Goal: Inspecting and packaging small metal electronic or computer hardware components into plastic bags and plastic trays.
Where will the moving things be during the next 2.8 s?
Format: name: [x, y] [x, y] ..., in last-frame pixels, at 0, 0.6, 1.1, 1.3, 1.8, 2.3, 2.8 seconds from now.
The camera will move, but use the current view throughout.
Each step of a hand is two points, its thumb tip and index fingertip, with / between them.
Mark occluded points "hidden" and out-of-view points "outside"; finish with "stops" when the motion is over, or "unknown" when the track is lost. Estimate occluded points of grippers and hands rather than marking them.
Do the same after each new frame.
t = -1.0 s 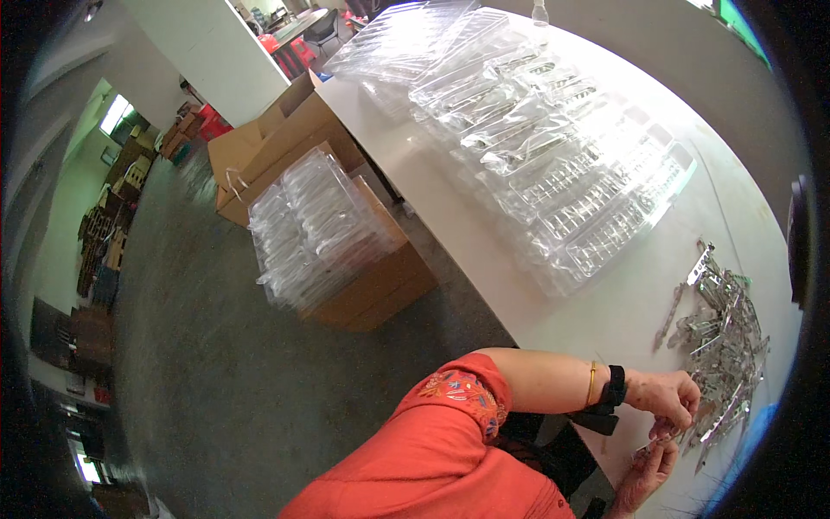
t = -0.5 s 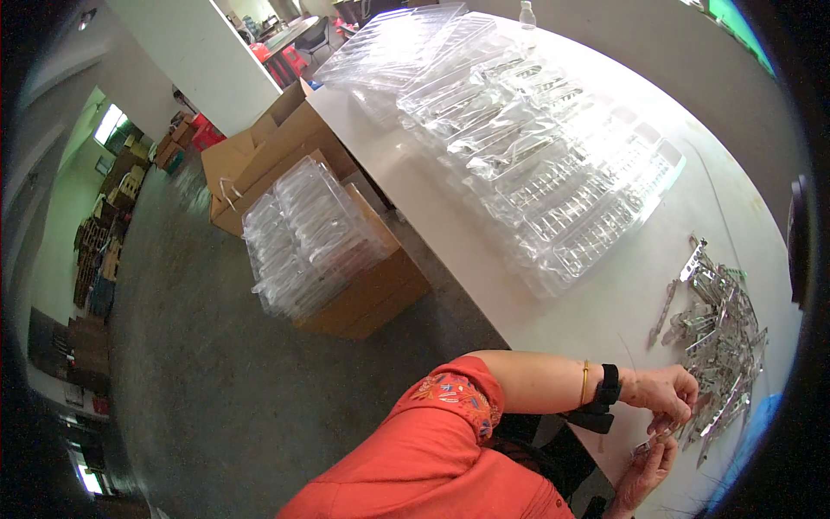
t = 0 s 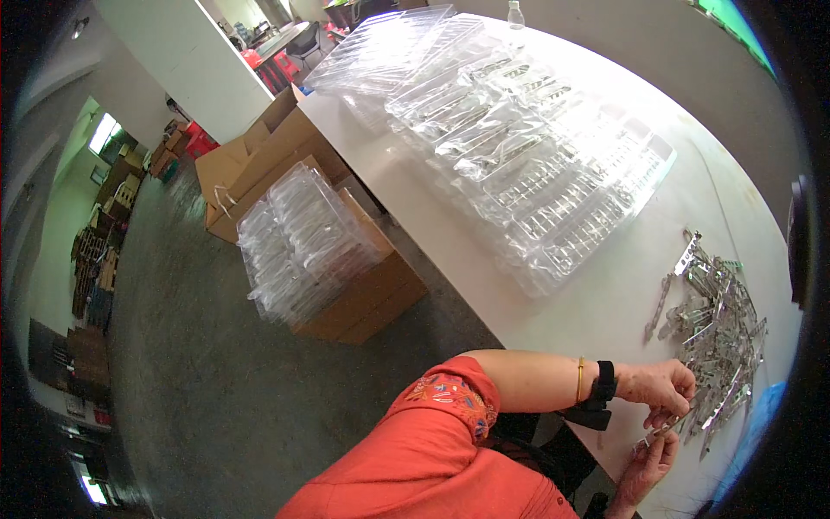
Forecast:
left hand: [681, 410]/[678, 406] [681, 409]/[676, 405] [679, 410]/[676, 404] [679, 409]/[675, 403] [678, 409]/[674, 403] [673, 412]/[670, 408] [665, 420]/[661, 419]
right hand: [663, 438]/[661, 433] [659, 437]/[660, 434] [659, 438]/[659, 435] [659, 437]/[659, 435] [659, 437]/[660, 435] [659, 435]/[675, 420] [659, 434]/[675, 418]

